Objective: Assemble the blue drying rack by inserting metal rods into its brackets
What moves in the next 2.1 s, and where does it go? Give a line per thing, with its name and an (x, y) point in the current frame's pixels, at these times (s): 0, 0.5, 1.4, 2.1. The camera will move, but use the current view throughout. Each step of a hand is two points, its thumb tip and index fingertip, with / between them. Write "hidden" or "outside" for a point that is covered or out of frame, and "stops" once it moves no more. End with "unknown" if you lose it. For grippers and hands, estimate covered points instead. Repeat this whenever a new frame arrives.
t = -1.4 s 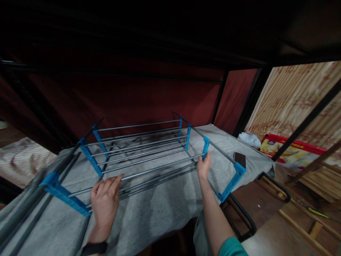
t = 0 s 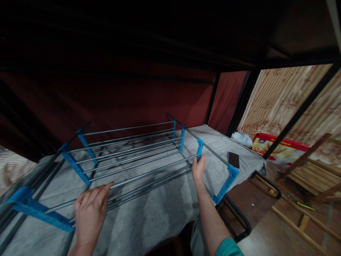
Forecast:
metal rod: (139, 177) (136, 179) (148, 175) (148, 175)
left hand: (109, 193)/(112, 182) (115, 195)/(113, 183) (98, 214)/(96, 216) (84, 212)/(80, 215)
right hand: (196, 158)/(198, 155) (195, 158)/(198, 154) (151, 191)/(147, 188) (151, 188)/(150, 184)

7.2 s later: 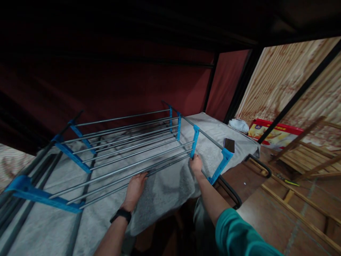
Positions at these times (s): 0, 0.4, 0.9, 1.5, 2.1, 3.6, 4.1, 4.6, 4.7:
metal rod: (146, 174) (145, 174) (145, 175) (145, 174) (145, 175) (150, 178) (149, 178) (141, 180) (141, 180)
left hand: (146, 178)/(148, 174) (146, 178)/(149, 175) (145, 179)/(148, 176) (145, 179)/(148, 176) (145, 179)/(148, 176) (118, 190)/(121, 190) (97, 200)/(97, 201) (116, 192)/(116, 189) (123, 190)/(124, 185)

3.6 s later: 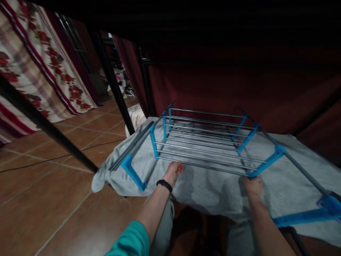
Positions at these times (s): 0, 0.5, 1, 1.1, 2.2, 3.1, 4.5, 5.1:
metal rod: (202, 166) (202, 167) (196, 163) (196, 163) (195, 162) (202, 167) stops
left hand: (180, 160)/(181, 161) (169, 157)/(169, 157) (180, 160)/(181, 158) (184, 161)/(186, 159) (186, 163)/(189, 159) (112, 185)/(118, 183) unknown

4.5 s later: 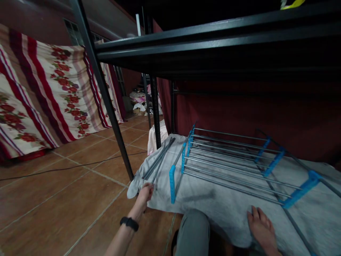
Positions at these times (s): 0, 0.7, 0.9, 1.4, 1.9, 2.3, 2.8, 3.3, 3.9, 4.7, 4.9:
metal rod: hidden hidden hidden (211, 188) (201, 181) (202, 182) (197, 179) (206, 183) (217, 191) (220, 195) (213, 195)
right hand: (248, 217)/(248, 214) (248, 200)/(238, 192) (250, 188)/(245, 184) (266, 178)/(268, 179) (263, 191)/(265, 192) (269, 209)/(270, 206) (262, 211)/(264, 210) (258, 204)/(259, 203) (254, 203)/(255, 202) (253, 204)/(255, 205) (255, 201)/(253, 201)

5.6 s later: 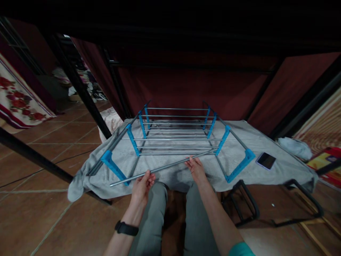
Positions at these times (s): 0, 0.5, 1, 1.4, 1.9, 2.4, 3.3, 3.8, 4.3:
metal rod: (166, 166) (174, 160) (178, 161) (177, 160) (177, 158) (176, 156) (174, 156) (177, 158) (175, 160)
left hand: (150, 172)/(150, 175) (170, 175)/(174, 173) (166, 165)/(170, 162) (166, 165)/(169, 163) (165, 162)/(166, 162) (156, 161)/(160, 158) (152, 160)/(157, 158) (152, 162)/(157, 160) (153, 166)/(156, 163)
right hand: (190, 158)/(191, 158) (197, 157)/(199, 161) (196, 157)/(198, 161) (194, 156)/(197, 158) (195, 156)/(199, 158) (197, 155)/(198, 155) (201, 159)/(201, 156) (204, 158)/(204, 157) (205, 159)/(205, 158)

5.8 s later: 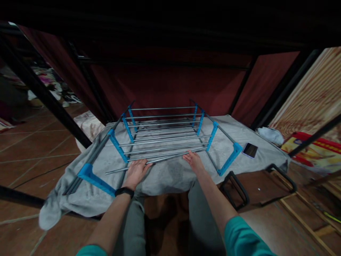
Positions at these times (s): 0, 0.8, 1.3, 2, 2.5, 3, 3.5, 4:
metal rod: (163, 159) (166, 157) (172, 154) (175, 154) (171, 153) (167, 152) (153, 148) (148, 146)
left hand: (151, 165)/(148, 165) (152, 164)/(150, 162) (135, 165)/(137, 163) (131, 159)/(126, 158) (132, 154)/(133, 156) (145, 152)/(145, 151) (146, 146)/(146, 145) (142, 145)/(143, 143)
right hand: (189, 151)/(189, 153) (181, 152)/(182, 152) (187, 150)/(189, 152) (188, 153)/(192, 154) (187, 154)/(190, 153) (185, 154)/(186, 153) (191, 154)/(193, 155) (189, 158)/(192, 158)

